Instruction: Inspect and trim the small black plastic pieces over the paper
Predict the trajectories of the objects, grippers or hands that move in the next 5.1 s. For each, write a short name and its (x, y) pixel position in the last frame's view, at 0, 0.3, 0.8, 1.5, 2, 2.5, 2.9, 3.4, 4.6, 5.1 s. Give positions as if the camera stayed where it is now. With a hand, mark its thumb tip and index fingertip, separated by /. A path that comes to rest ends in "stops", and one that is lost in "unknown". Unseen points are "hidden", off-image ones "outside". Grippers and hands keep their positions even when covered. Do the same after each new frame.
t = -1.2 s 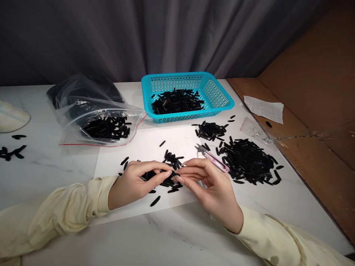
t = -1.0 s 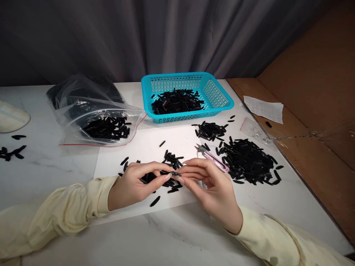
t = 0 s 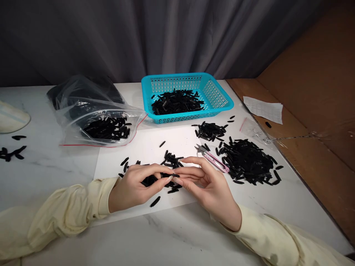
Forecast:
long white craft knife: hidden hidden hidden (205, 185) (205, 185) (205, 185) (218, 194) (220, 183) hidden hidden
small black plastic piece: (174, 175) (175, 176) (175, 176) (176, 175) (177, 175) (173, 167) (172, 167) (169, 163) (175, 174) (174, 173)
handful of black plastic pieces: (149, 180) (149, 181) (149, 181) (151, 178) (152, 177) (148, 177) (144, 177) (139, 177) (146, 168) (145, 167)
left hand: (167, 178)/(173, 174) (167, 179)/(175, 175) (167, 179)/(175, 175) (170, 178)/(174, 172) (173, 177)/(178, 181) (170, 165)/(153, 186) (169, 164)/(150, 182) (167, 162)/(148, 177) (170, 167)/(170, 182) (169, 166)/(166, 183)
right hand: (179, 179)/(182, 164) (180, 178)/(183, 162) (181, 179)/(184, 163) (188, 178)/(184, 167) (187, 176)/(182, 165) (200, 166)/(201, 155) (214, 167)/(201, 165) (227, 156)/(232, 161) (190, 173)/(187, 176) (186, 175)/(185, 180)

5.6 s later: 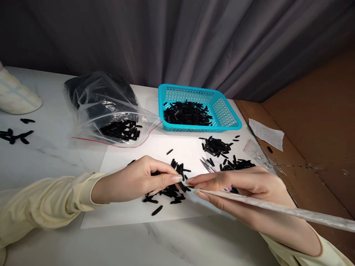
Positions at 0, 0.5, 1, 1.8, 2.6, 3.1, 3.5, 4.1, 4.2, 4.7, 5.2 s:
long white craft knife: (272, 207) (230, 222) (209, 229) (271, 192) (260, 218) (230, 231) (215, 237) (270, 216) (275, 205) (287, 201) (287, 202)
small black plastic piece: (184, 185) (181, 177) (178, 178) (181, 180) (181, 177) (179, 177) (173, 177) (179, 178) (180, 181) (182, 184) (183, 186)
handful of black plastic pieces: (156, 174) (147, 185) (142, 188) (154, 174) (148, 182) (144, 188) (139, 190) (141, 189) (144, 193) (151, 177) (151, 179)
left hand: (181, 177)/(173, 195) (178, 170)/(169, 187) (176, 172)/(165, 184) (181, 172)/(172, 191) (179, 168)/(163, 188) (177, 169)/(163, 184) (170, 172)/(156, 183) (178, 172)/(158, 186) (179, 171)/(158, 190) (180, 176)/(157, 197) (182, 179)/(171, 201)
right hand: (202, 191)/(198, 197) (196, 194)/(196, 205) (194, 197)/(178, 192) (195, 180)/(212, 195) (195, 189)/(204, 200) (198, 196)/(189, 203) (192, 195)/(180, 205) (195, 184)/(209, 197) (197, 185)/(215, 199) (200, 189)/(224, 204) (198, 192)/(221, 207)

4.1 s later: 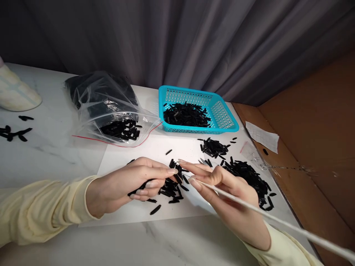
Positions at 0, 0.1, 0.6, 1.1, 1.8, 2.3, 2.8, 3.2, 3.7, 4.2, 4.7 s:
long white craft knife: (263, 213) (268, 202) (280, 198) (280, 200) (220, 210) (210, 175) stops
small black plastic piece: (178, 177) (179, 180) (182, 183) (182, 185) hidden hidden hidden hidden hidden hidden hidden
handful of black plastic pieces: (141, 188) (144, 191) (151, 175) (151, 178) hidden hidden hidden hidden hidden (163, 183) (164, 184)
left hand: (177, 171)/(158, 184) (178, 170)/(157, 188) (180, 175)/(157, 196) (181, 178)/(170, 199) (189, 113)/(191, 114) (197, 177)/(199, 175) (194, 179)/(197, 175) (193, 179)/(196, 176) (187, 183)/(192, 179) (182, 181)/(190, 175) (182, 180)/(191, 174)
right hand: (194, 183)/(207, 196) (195, 184)/(212, 197) (199, 187)/(221, 201) (197, 191)/(218, 204) (219, 176)/(200, 167) (177, 191)/(180, 192) (180, 193)/(176, 194) (190, 192)/(185, 198) (199, 187)/(195, 194) (200, 180)/(192, 189) (201, 180)/(195, 191)

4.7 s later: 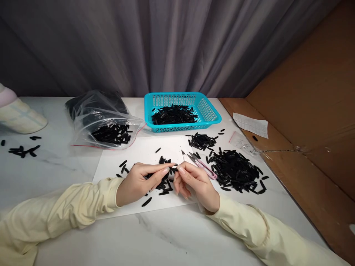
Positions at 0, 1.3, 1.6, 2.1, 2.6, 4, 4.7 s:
right hand: (180, 167)/(178, 179) (179, 169)/(177, 178) (178, 169)/(177, 177) (177, 167)/(174, 174) (176, 168)/(175, 174) (177, 171)/(171, 172) (176, 172)/(171, 170)

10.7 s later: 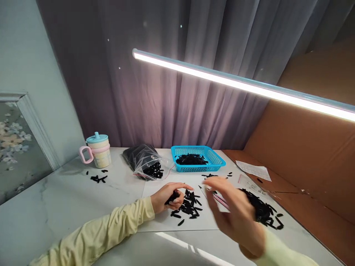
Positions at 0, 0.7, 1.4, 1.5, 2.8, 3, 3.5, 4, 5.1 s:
small black plastic piece: hidden hidden (185, 198) (188, 198) (184, 213) (184, 213) (184, 215) (182, 217) (187, 215)
handful of black plastic pieces: (172, 197) (175, 211) (170, 206) (170, 209) (167, 222) (167, 222) (168, 224) (168, 225) (166, 216)
left hand: (186, 187)/(194, 191) (186, 192)/(194, 203) (186, 195)/(188, 201) (185, 196)/(189, 203) (178, 219)/(186, 212) (177, 218)/(185, 213) (178, 219)/(187, 214) (179, 220)/(187, 216) (182, 217)/(188, 214)
right hand: (197, 197)/(193, 194) (182, 214)/(178, 209) (188, 198)/(185, 201) (191, 196)/(189, 199) (187, 213)/(188, 210) (188, 213)/(187, 211) (187, 218)/(189, 216) (191, 222)/(183, 218) (190, 215)/(193, 222)

